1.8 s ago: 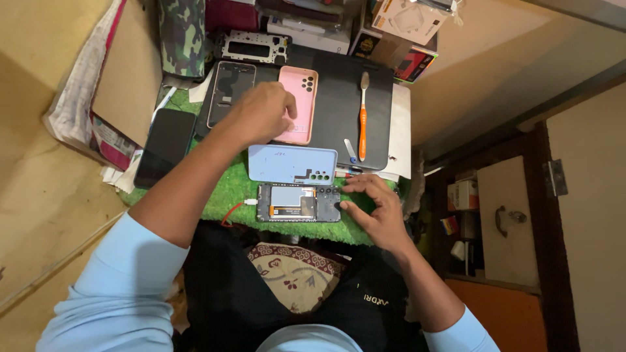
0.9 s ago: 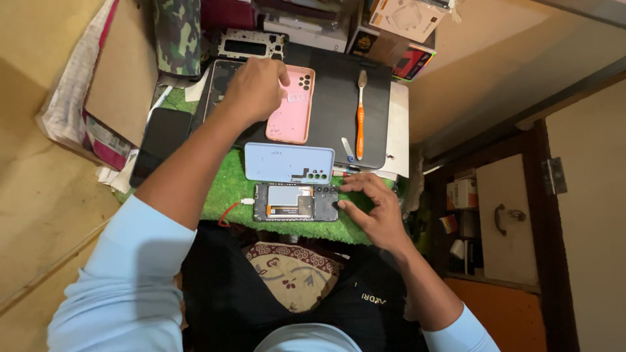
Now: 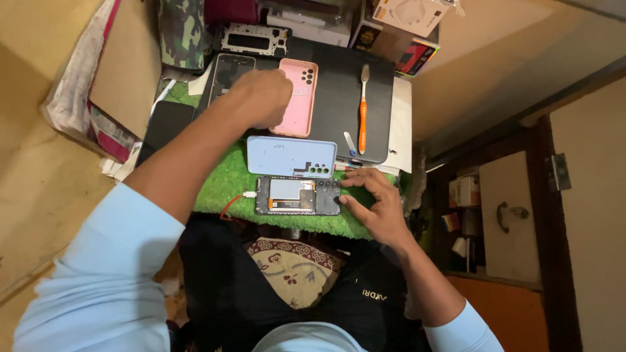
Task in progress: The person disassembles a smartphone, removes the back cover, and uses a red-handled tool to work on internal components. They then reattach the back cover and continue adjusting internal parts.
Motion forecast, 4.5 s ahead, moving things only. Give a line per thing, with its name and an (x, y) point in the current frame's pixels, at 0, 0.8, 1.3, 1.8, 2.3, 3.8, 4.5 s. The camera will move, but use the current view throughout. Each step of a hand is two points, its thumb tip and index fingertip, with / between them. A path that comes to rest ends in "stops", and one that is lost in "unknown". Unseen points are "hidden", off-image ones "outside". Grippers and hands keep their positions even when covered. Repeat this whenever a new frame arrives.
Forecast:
left hand: (281, 106)/(281, 95) (320, 210)/(315, 202) (320, 208)/(316, 188) (315, 222)/(321, 212) (313, 227)/(321, 221) stops
right hand: (342, 200)/(345, 184) (338, 221)/(338, 213) (328, 216)/(328, 208) (346, 207)/(349, 203) (339, 222)/(335, 215) (338, 220)/(336, 214) (337, 226)/(332, 218)

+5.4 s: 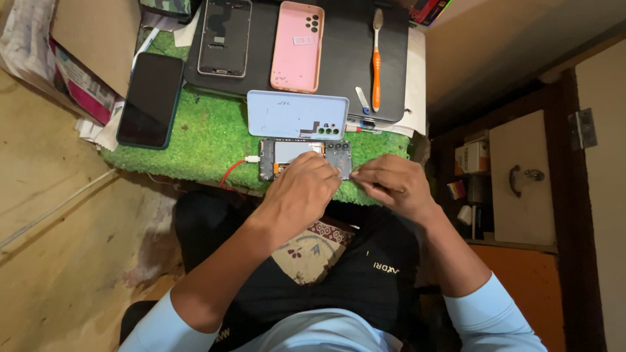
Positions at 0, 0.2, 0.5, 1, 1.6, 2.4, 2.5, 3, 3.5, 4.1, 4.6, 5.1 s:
red and white precision screwdriver: (359, 129) (359, 129) (359, 129) (359, 129) (357, 123) (387, 133) (384, 137) (391, 137) (381, 146) (381, 147) (380, 147) (367, 163)
left hand: (330, 183)/(338, 177) (330, 182)/(339, 178) (333, 185)/(338, 180) (342, 170)/(341, 158) (235, 152)/(230, 149) (335, 181)/(344, 171) (335, 181)/(344, 170) (336, 178)/(347, 170) stops
right hand: (358, 184)/(355, 176) (359, 187)/(353, 177) (358, 183)/(355, 176) (367, 170)/(366, 164) (362, 140)/(356, 126) (394, 155)/(396, 133) (385, 154)/(398, 113) (376, 152)/(425, 104) (365, 163)/(405, 112) (367, 161)/(403, 111) (366, 162)/(401, 112) (360, 173)/(374, 147)

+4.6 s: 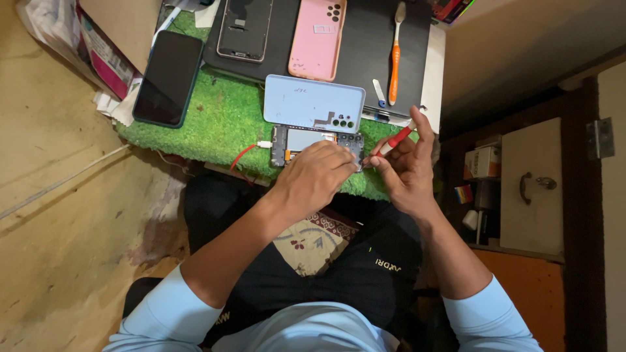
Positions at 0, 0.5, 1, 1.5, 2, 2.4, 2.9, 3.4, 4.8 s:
red and white precision screwdriver: (390, 144) (376, 160) (382, 153) (375, 157) (382, 155) (382, 158) (381, 153) (378, 157) (373, 154)
left hand: (347, 172)/(355, 164) (347, 171)/(354, 164) (347, 173)/(355, 165) (349, 170)/(355, 166) (347, 172)/(355, 164) (344, 169)/(355, 162) (346, 169)/(353, 163) (346, 168)/(353, 163) (340, 174)/(339, 154)
right hand: (375, 159)/(415, 110) (368, 169)/(385, 143) (372, 156)/(379, 134) (365, 157)/(371, 140) (372, 155)/(379, 134) (378, 159)/(380, 139) (372, 154)/(379, 135) (373, 156)/(378, 142) (371, 162)/(361, 135)

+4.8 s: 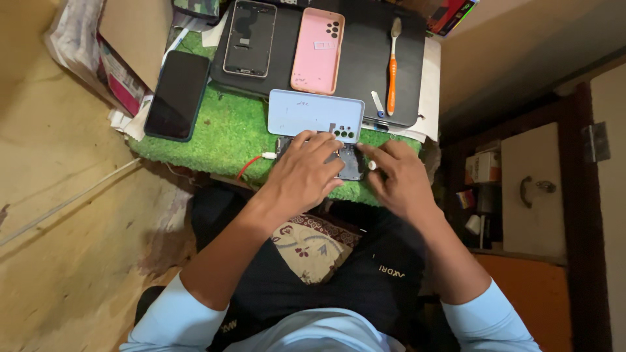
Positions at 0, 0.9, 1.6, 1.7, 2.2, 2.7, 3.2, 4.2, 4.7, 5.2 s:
red and white precision screwdriver: (373, 165) (370, 136) (330, 63) (324, 63) (313, 70) (397, 140) (364, 173) (394, 144) (375, 153) (376, 152)
left hand: (341, 184)/(341, 165) (338, 185)/(341, 165) (336, 181)/(338, 165) (336, 181)/(338, 165) (336, 181)/(338, 165) (336, 185)/(339, 165) (333, 184)/(332, 163) (314, 181)/(334, 173) stops
right hand: (372, 172)/(361, 146) (350, 130)/(358, 126) (320, 70)/(316, 67) (318, 68)/(315, 68) (308, 71)/(316, 64) (375, 149)/(376, 144) (352, 178)/(345, 169) (400, 143)/(413, 114) (381, 153)/(392, 127) (381, 151)/(391, 125)

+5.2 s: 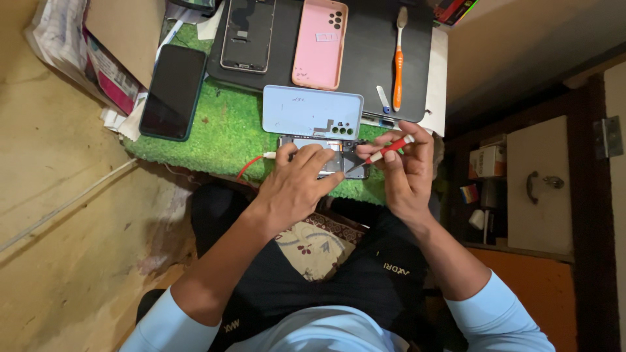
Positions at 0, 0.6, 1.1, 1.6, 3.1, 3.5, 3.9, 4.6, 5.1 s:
red and white precision screwdriver: (383, 153) (383, 152) (383, 152) (381, 151) (382, 149) (382, 148) (383, 149) (381, 155) (358, 161)
right hand: (388, 152)/(400, 125) (386, 153)/(397, 125) (387, 153)/(398, 126) (379, 153)/(396, 124) (382, 150)/(399, 122) (382, 150)/(399, 121) (382, 150)/(398, 122) (376, 158)/(395, 130) (346, 166)/(357, 138)

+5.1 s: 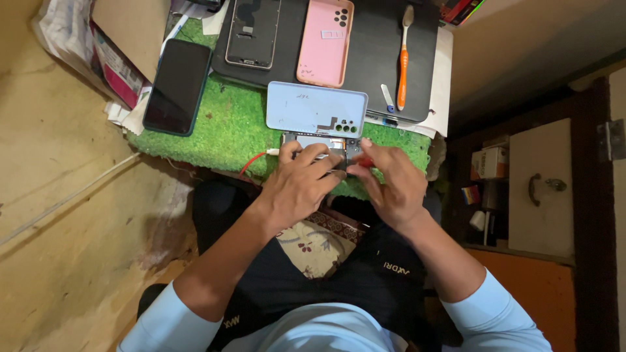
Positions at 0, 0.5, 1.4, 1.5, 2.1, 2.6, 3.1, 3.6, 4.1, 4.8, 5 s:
red and white precision screwdriver: (364, 161) (361, 158) (354, 158) (350, 161) (360, 154) (349, 160) (426, 120) (391, 104) (320, 58) (364, 36) (406, 78)
left hand: (327, 181)/(342, 174) (328, 179)/(344, 173) (330, 179)/(345, 174) (328, 179)/(346, 173) (329, 178)/(343, 172) (328, 180)/(343, 174) (341, 177)/(344, 161) (281, 104)/(266, 69) (271, 99)/(261, 68) (304, 121)/(303, 102) (329, 138)/(332, 122)
right hand: (351, 166)/(364, 138) (357, 168)/(357, 143) (364, 169)/(355, 151) (356, 165)/(351, 149) (362, 163)/(359, 144) (361, 167)/(357, 153) (431, 127)/(440, 97) (380, 118)/(384, 98) (311, 68)/(308, 59) (353, 51)/(362, 38) (393, 86)/(401, 79)

